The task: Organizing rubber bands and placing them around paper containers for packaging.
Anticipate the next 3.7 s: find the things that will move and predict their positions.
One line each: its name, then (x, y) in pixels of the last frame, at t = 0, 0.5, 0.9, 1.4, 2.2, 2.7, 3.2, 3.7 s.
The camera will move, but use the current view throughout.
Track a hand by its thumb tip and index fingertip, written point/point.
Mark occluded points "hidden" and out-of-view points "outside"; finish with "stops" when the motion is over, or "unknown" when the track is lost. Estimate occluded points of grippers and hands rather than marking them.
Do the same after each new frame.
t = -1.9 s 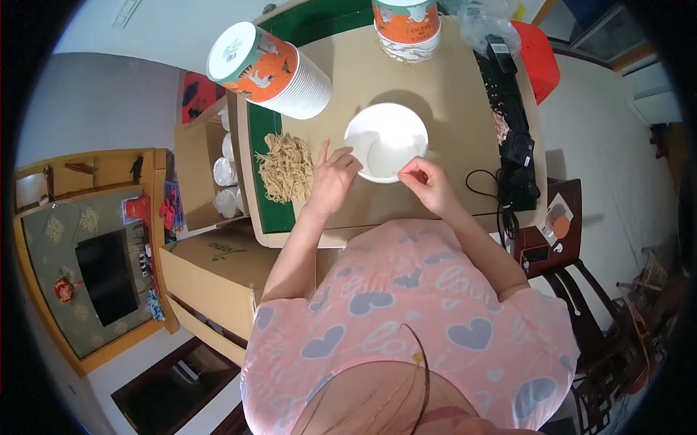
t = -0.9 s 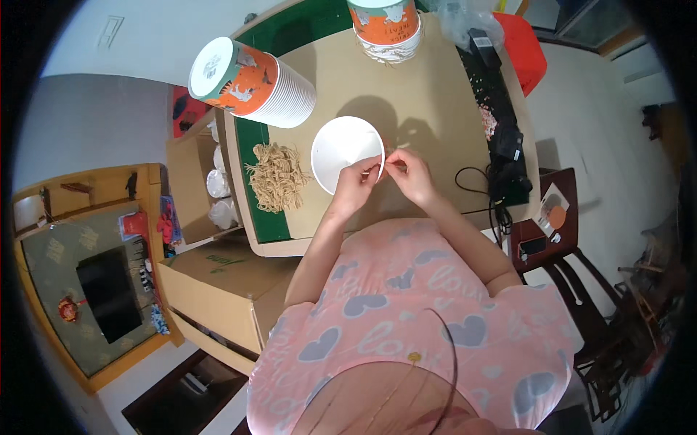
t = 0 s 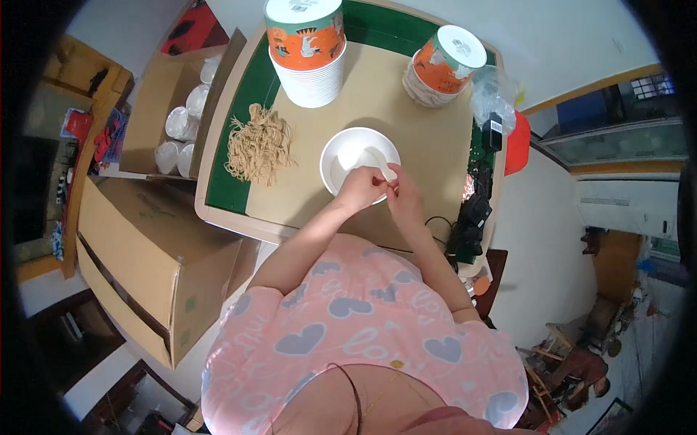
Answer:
piece of tan twine: (388, 182) (387, 176) (382, 181) (394, 176) (378, 186) (382, 186) (383, 184) (368, 183)
left hand: (386, 185)/(382, 183) (380, 168)/(382, 172) (387, 173)/(385, 182) (391, 179)/(387, 179) (384, 188)/(381, 186) (380, 188)/(381, 184) (380, 187)/(378, 186) (372, 182)/(372, 182)
right hand: (389, 187)/(391, 166) (392, 183)/(393, 181) (386, 182)/(388, 177) (395, 177)/(398, 171) (388, 189)/(394, 161) (386, 186)/(396, 160) (386, 185)/(396, 159) (376, 187)/(380, 166)

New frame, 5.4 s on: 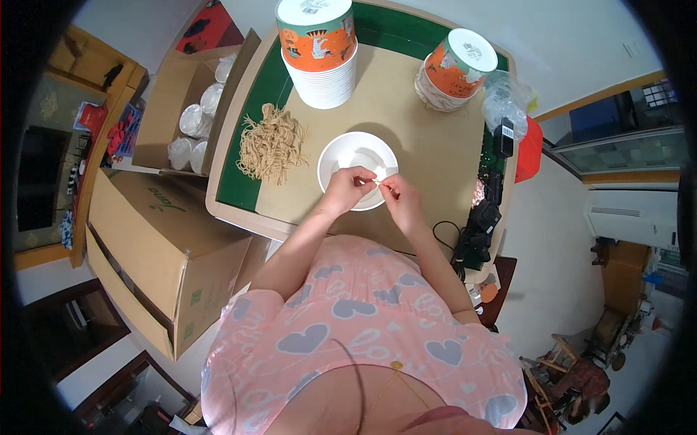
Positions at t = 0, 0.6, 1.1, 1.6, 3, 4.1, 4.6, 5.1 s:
orange paper bucket with white interior: (357, 165) (356, 166) (354, 167) (354, 168) (392, 145) (378, 159) (369, 148) (371, 151)
piece of tan twine: (377, 183) (376, 185) (381, 184) (387, 194) (391, 146) (376, 205) (390, 193) (387, 195)
left hand: (372, 184)/(372, 180) (373, 174)/(368, 174) (383, 178)/(379, 174) (380, 197)/(381, 201) (376, 165)/(388, 151) (356, 181)/(361, 174) (377, 179)/(383, 173) (375, 184)/(389, 169)
right hand: (381, 186)/(385, 185) (381, 190)/(386, 189) (381, 187)/(382, 186) (393, 196)/(397, 194) (369, 201)/(362, 197) (397, 194)/(395, 192) (394, 188)/(392, 191) (396, 179)/(392, 179)

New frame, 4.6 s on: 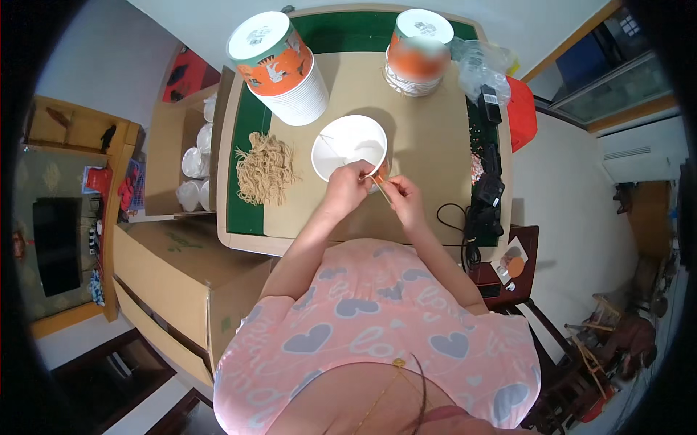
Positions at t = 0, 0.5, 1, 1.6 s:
orange paper bucket with white interior: (351, 151) (353, 154) (351, 166) (350, 166)
piece of tan twine: (382, 189) (379, 192) (385, 206) (386, 178)
left hand: (366, 179)/(371, 171) (364, 184)/(375, 166) (377, 191)/(386, 177) (374, 181)/(373, 177)
right hand: (385, 184)/(384, 187) (385, 174)/(382, 175) (388, 185)/(386, 186) (393, 181)/(394, 174)

